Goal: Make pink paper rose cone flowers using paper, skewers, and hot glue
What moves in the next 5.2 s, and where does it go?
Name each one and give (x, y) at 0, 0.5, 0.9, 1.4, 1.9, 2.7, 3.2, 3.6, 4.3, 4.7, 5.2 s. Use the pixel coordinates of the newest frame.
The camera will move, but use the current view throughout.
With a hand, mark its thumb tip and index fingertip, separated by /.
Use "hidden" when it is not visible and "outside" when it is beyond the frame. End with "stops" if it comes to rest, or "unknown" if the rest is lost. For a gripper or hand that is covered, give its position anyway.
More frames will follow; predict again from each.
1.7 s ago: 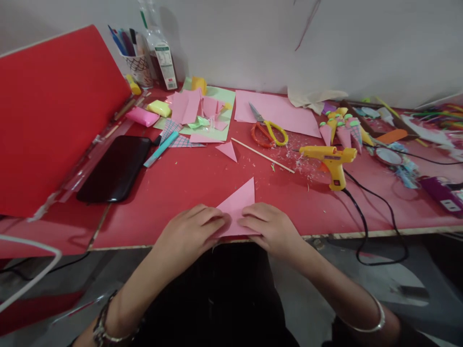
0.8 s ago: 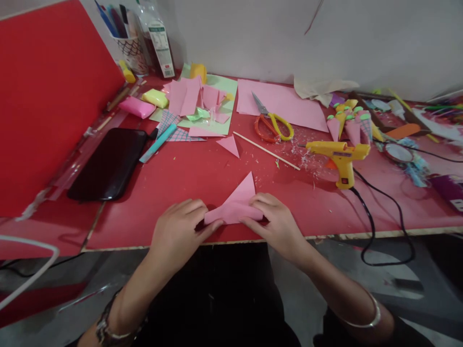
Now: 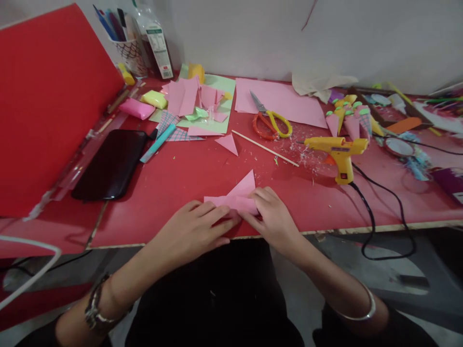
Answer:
folded pink paper sheet: (237, 200) (235, 202) (234, 202) (236, 201) (238, 201) (236, 203) (238, 206) (249, 226) (245, 200) (238, 205) (243, 183)
left hand: (226, 232)/(235, 221) (199, 238)/(208, 217) (195, 235)/(206, 217) (193, 233)/(206, 219) (191, 231)/(205, 221) (224, 235)/(230, 226) (204, 228)/(220, 223) (234, 204)/(228, 202) unknown
right hand: (239, 207)/(247, 213) (240, 208)/(245, 211) (240, 219)/(221, 214) (240, 236)/(230, 220) (269, 223)/(257, 218) (241, 236)/(235, 219) (247, 229)/(239, 218) (247, 212)/(242, 212) (256, 182)/(251, 193) (249, 186)/(246, 196) (273, 182)/(264, 172)

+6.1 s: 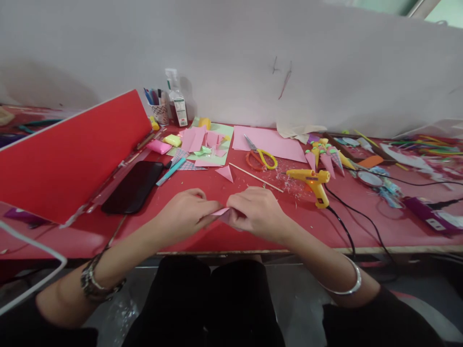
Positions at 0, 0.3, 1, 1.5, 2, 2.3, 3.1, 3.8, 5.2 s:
folded pink paper sheet: (226, 214) (228, 216) (233, 193) (220, 202) (233, 205) (236, 207) (236, 210) stops
left hand: (226, 211)/(212, 218) (213, 208)/(195, 224) (218, 215)/(228, 200) (213, 198)/(211, 189) (207, 204)/(206, 204) (220, 207)/(222, 202) (220, 204)/(226, 194) stops
right hand: (233, 208)/(234, 216) (255, 204)/(254, 211) (233, 191)/(234, 195) (224, 196)/(216, 197) (244, 197)/(241, 193) (241, 190)/(241, 190) (243, 198)/(238, 200) (248, 204)/(244, 206) (252, 216)/(249, 217)

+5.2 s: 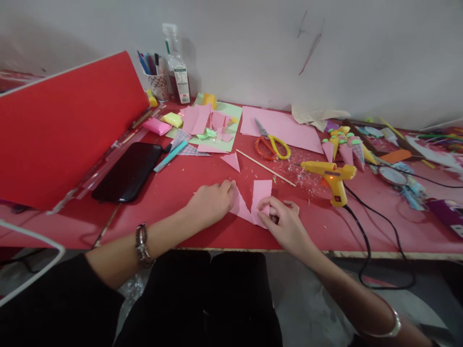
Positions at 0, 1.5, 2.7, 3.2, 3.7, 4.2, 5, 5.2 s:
folded pink paper sheet: (240, 205) (230, 198) (229, 194) (232, 218) (230, 216) (220, 216) (224, 200) (223, 201)
pink paper offcut strip: (261, 198) (210, 115) (202, 117) stops
left hand: (223, 195)/(233, 182) (205, 132)/(204, 140) (215, 213)/(224, 191) (236, 220)/(234, 216) (236, 224)/(235, 211) (236, 219)/(236, 197) (235, 203)/(224, 208) (236, 203)/(226, 204)
right hand: (260, 212)/(257, 212) (229, 193)/(226, 173) (236, 188)/(232, 194) (243, 215)/(235, 202) (241, 208)/(230, 190) (245, 200)/(229, 177) (247, 201)/(231, 178) (246, 202)/(228, 183)

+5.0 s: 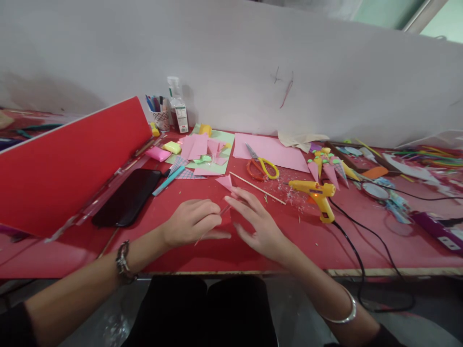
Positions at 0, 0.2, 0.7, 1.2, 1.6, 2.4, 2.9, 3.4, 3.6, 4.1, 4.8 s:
folded pink paper sheet: (216, 220) (215, 221) (215, 220) (216, 212) (218, 212) (220, 212) (225, 236) (224, 241) (220, 230) stops
left hand: (226, 222)/(216, 228) (226, 223)/(218, 224) (225, 218)/(219, 221) (226, 217)/(218, 219) (232, 231)/(221, 221) (230, 224)/(220, 220) (208, 232)/(211, 236) (196, 243)/(212, 241) (199, 242)/(202, 244) (201, 235)/(189, 248) (200, 238)/(204, 238)
right hand: (238, 221)/(222, 200) (238, 221)/(219, 204) (236, 221)/(218, 203) (233, 226)/(217, 209) (231, 226)/(220, 203) (234, 221)/(226, 216) (240, 238)/(235, 239) (242, 249)/(230, 246) (239, 237)/(234, 242) (241, 229)/(247, 241) (243, 232)/(238, 236)

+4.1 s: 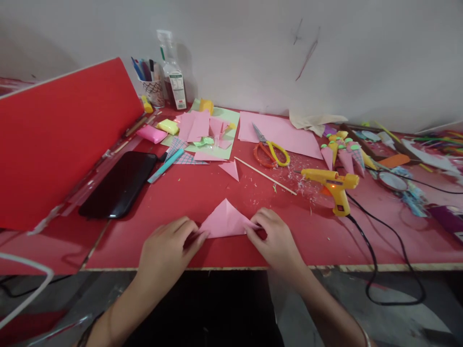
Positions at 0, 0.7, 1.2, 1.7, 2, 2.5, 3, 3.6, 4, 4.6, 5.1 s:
left hand: (204, 230)/(192, 242) (203, 233)/(207, 231) (207, 238)/(212, 237) (205, 227)/(197, 241) (203, 224)/(191, 241) (203, 222)/(192, 238) (200, 220)/(193, 230) (195, 238)/(213, 213) (190, 240)/(213, 210) unknown
right hand: (248, 223)/(254, 236) (250, 227)/(245, 230) (249, 229)/(242, 234) (246, 223)/(247, 233) (244, 220)/(249, 230) (244, 215)/(251, 229) (247, 214)/(251, 228) (245, 217)/(250, 227) (236, 228)/(223, 218) (225, 257)/(221, 234) (261, 248)/(255, 227)

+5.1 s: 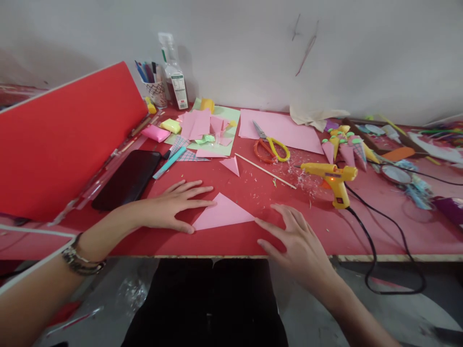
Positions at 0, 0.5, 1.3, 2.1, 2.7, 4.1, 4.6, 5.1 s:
folded pink paper sheet: (223, 213) (226, 211) (219, 160) (223, 174) (217, 180) stops
left hand: (195, 232)/(214, 204) (213, 227)/(225, 182) (220, 162)/(221, 161) (220, 167)/(221, 166) (221, 181)/(225, 180) (224, 164)/(228, 153) unknown
right hand: (261, 238)/(255, 219) (261, 230)/(254, 213) (227, 166)/(228, 171) (226, 169)/(230, 177) (219, 174)/(228, 184) (225, 170)/(228, 183) (224, 173)/(227, 185) (223, 175)/(227, 186)

